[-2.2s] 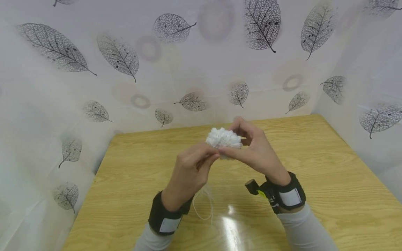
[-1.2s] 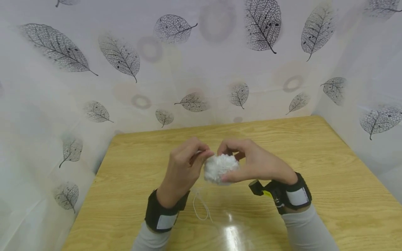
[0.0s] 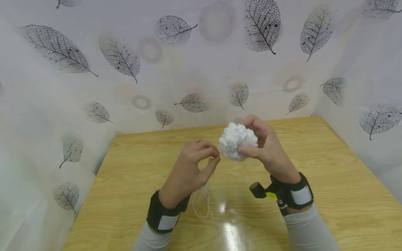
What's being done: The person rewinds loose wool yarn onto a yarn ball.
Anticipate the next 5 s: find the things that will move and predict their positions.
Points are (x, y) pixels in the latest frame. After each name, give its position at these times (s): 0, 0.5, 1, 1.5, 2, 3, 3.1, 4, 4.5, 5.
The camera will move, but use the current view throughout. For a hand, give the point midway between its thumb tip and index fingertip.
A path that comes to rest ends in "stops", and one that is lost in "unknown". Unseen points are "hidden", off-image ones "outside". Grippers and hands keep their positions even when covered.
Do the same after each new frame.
white yarn ball: (238, 142) (234, 135) (225, 140) (222, 154) (220, 165) (228, 146) (228, 142) (225, 165) (224, 172) (227, 162)
left hand: (219, 161) (230, 177) (218, 167) (209, 153) (204, 148) (216, 160) (218, 161) (206, 150) (211, 154) (214, 157)
right hand: (238, 142) (235, 135) (225, 142) (219, 155) (220, 164) (230, 144) (230, 141) (224, 166) (225, 171) (229, 162)

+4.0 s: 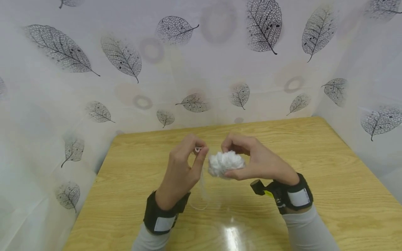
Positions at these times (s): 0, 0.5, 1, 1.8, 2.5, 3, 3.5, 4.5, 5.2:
white yarn ball: (226, 165) (225, 172) (228, 162) (236, 136) (226, 140) (223, 168) (231, 185) (228, 157) (242, 132)
left hand: (207, 150) (213, 154) (216, 157) (227, 166) (222, 169) (204, 149) (210, 151) (209, 153) (222, 161)
right hand: (225, 166) (226, 171) (230, 162) (238, 138) (228, 146) (221, 167) (226, 186) (225, 160) (245, 131)

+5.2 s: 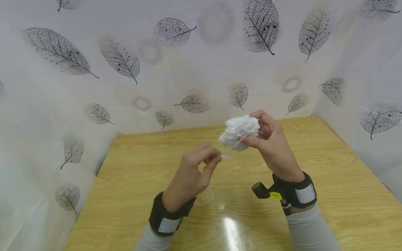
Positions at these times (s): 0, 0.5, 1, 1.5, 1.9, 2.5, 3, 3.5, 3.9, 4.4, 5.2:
white yarn ball: (239, 132) (232, 152) (228, 175) (226, 152) (231, 138) (234, 135) (226, 140) (220, 170) (217, 164) (223, 137) (235, 127)
left hand: (220, 161) (211, 154) (208, 154) (215, 160) (220, 165) (217, 161) (204, 150) (202, 156) (204, 161) (207, 159) (214, 168)
right hand: (242, 131) (234, 150) (225, 175) (223, 155) (228, 131) (237, 129) (226, 134) (220, 168) (213, 164) (221, 137) (237, 120)

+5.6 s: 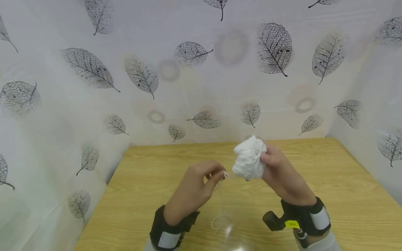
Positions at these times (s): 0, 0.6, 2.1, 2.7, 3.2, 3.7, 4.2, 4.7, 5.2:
white yarn ball: (249, 158) (239, 183) (240, 152) (253, 147) (257, 145) (254, 151) (239, 194) (238, 183) (237, 169)
left hand: (226, 176) (214, 166) (230, 182) (232, 186) (229, 183) (221, 174) (217, 171) (221, 176) (219, 171)
right hand: (250, 149) (236, 182) (241, 152) (256, 140) (261, 137) (257, 142) (238, 193) (234, 186) (232, 172)

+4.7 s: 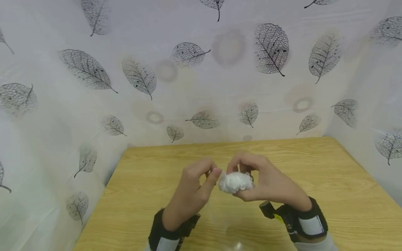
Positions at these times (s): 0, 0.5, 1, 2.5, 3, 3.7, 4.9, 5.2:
white yarn ball: (236, 183) (235, 169) (240, 155) (235, 159) (233, 161) (243, 147) (267, 132) (262, 138)
left hand: (219, 176) (217, 171) (212, 163) (214, 156) (217, 166) (214, 168) (214, 173) (211, 170)
right hand: (232, 186) (230, 171) (238, 156) (232, 161) (231, 164) (243, 149) (269, 125) (263, 132)

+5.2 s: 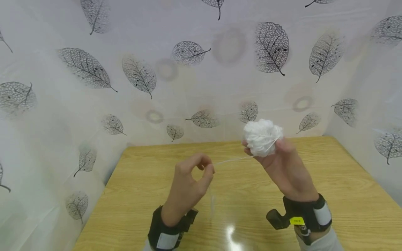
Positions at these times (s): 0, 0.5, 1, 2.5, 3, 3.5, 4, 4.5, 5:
white yarn ball: (263, 137) (234, 184) (238, 161) (247, 146) (249, 142) (236, 177) (233, 184) (232, 178) (234, 154)
left hand: (212, 169) (212, 164) (218, 168) (221, 173) (224, 176) (217, 167) (217, 169) (220, 176) (226, 176)
right hand: (264, 131) (235, 181) (236, 163) (256, 148) (257, 147) (239, 172) (234, 186) (231, 181) (237, 156)

